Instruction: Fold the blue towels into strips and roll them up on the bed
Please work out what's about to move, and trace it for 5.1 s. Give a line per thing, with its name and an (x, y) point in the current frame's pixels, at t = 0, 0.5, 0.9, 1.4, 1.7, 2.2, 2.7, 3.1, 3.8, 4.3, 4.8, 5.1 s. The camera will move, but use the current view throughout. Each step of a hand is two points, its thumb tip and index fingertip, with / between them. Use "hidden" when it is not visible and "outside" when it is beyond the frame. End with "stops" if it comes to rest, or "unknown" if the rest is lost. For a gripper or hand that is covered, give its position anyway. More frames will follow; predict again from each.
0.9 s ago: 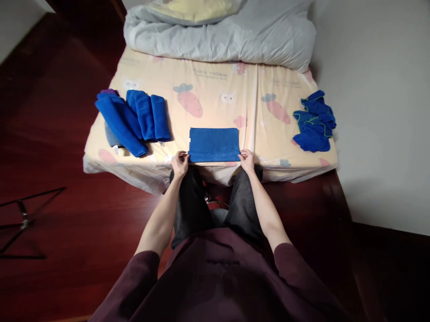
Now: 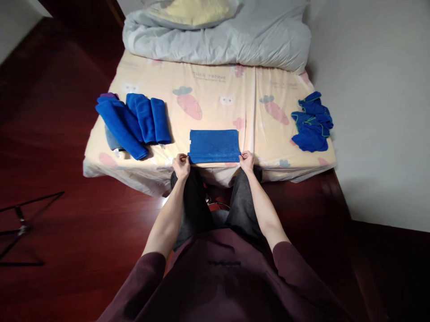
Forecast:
left hand: (187, 156)/(186, 157) (189, 158)/(189, 157) (199, 164)/(198, 154) (190, 163)/(197, 154) (190, 162)/(194, 155) (190, 157)/(189, 156) (190, 155)/(190, 156) (189, 156)/(189, 158) (190, 157)/(189, 157) (193, 160)/(198, 155) (194, 164)/(197, 153) (190, 164)/(196, 154)
right hand: (240, 156)/(241, 155) (241, 156)/(239, 156) (231, 163)/(228, 156) (238, 160)/(231, 152) (239, 160)/(233, 153) (236, 157)/(237, 155) (236, 155)/(238, 156) (236, 156)/(237, 160) (237, 156)/(238, 157) (237, 158)/(232, 154) (237, 162)/(232, 153) (239, 161)/(233, 152)

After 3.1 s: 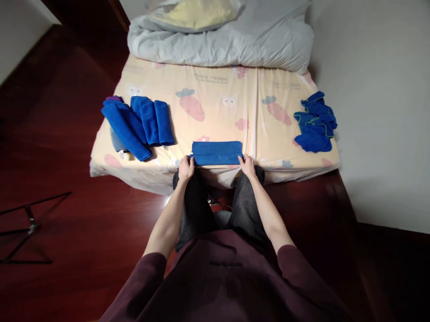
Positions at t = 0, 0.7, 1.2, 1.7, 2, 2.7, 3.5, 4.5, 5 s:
left hand: (192, 157)/(192, 159) (193, 158)/(192, 158) (196, 161)/(201, 157) (196, 165)/(200, 154) (192, 165)/(199, 155) (192, 157)/(190, 153) (190, 155)/(189, 155) unknown

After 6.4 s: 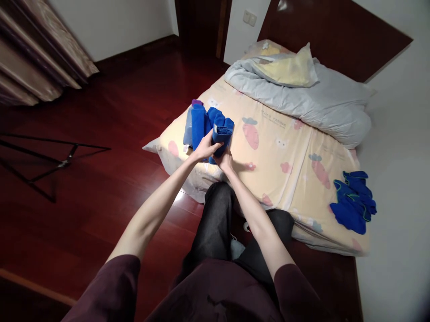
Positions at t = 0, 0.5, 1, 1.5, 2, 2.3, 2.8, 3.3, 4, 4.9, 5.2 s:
long royal blue towel: (348, 216) (348, 216) (348, 216) (348, 216) (348, 216) (348, 216) (348, 216) (348, 215) (302, 213) (261, 245) (254, 227)
left hand: (223, 143)/(221, 131) (222, 144)/(219, 134) (222, 144)/(219, 135) (221, 160)/(208, 139) (227, 215)/(229, 205) (232, 211)/(230, 196) (237, 212)/(236, 195) (238, 210)/(234, 195) (243, 227)/(244, 220) (256, 237)/(259, 232) (224, 213)/(224, 205)
right hand: (213, 155)/(221, 146) (212, 154)/(221, 146) (212, 154)/(220, 147) (217, 169)/(232, 155) (279, 213)/(279, 211) (300, 236)/(298, 234) unknown

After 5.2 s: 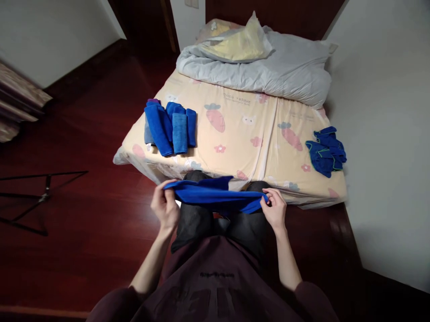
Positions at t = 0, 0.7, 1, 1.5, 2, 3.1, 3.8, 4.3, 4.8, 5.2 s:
long royal blue towel: (215, 195) (226, 202) (215, 198) (230, 226) (223, 241) (212, 215) (228, 203) (259, 182) (249, 176) (266, 121)
left hand: (171, 187)/(175, 182) (190, 204)/(192, 196) (251, 235)/(255, 219) (226, 234)/(224, 227) (198, 250)/(189, 249) unknown
right hand: (263, 197)/(262, 190) (271, 202)/(265, 201) (252, 227)/(248, 232) (267, 232)/(264, 237) (265, 275)/(271, 269) (328, 232)/(318, 224) (322, 206)/(317, 202) (370, 197)/(363, 192) (352, 180)/(347, 178) (364, 144)/(360, 138)

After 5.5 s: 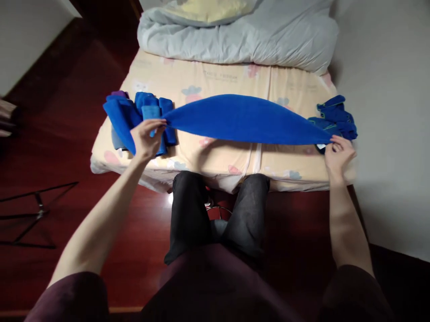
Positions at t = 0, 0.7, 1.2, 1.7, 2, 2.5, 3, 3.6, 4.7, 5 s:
long royal blue towel: (242, 120) (239, 143) (238, 149) stops
left hand: (165, 125)/(166, 125) (180, 160)/(185, 161) (190, 157)/(194, 154) (209, 153)/(210, 145) (209, 152)/(210, 144) (209, 153)/(209, 144) (244, 157)/(249, 153) (205, 149)/(209, 145) (222, 140)/(222, 131) (202, 130)/(198, 122)
right hand: (332, 146)/(327, 139) (297, 171)/(295, 171) (288, 167)/(284, 162) (218, 152)/(215, 144) (250, 154)/(245, 150) (288, 161)/(288, 154) stops

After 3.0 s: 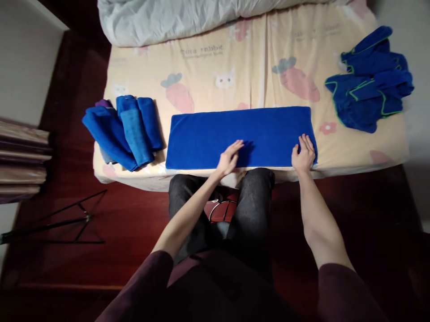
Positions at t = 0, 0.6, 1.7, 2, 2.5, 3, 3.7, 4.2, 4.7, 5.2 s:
left hand: (236, 152)/(244, 145) (194, 147)/(199, 142) (212, 132)/(211, 122) (189, 125)/(183, 117) stops
right hand: (297, 146)/(298, 135) (297, 146)/(298, 136) (298, 146)/(296, 136) (298, 146)/(298, 135) (251, 138)/(249, 123) (205, 132)/(208, 121) (291, 119)/(298, 109) (292, 118)/(299, 109) (302, 105)/(304, 107) (308, 103)/(310, 108)

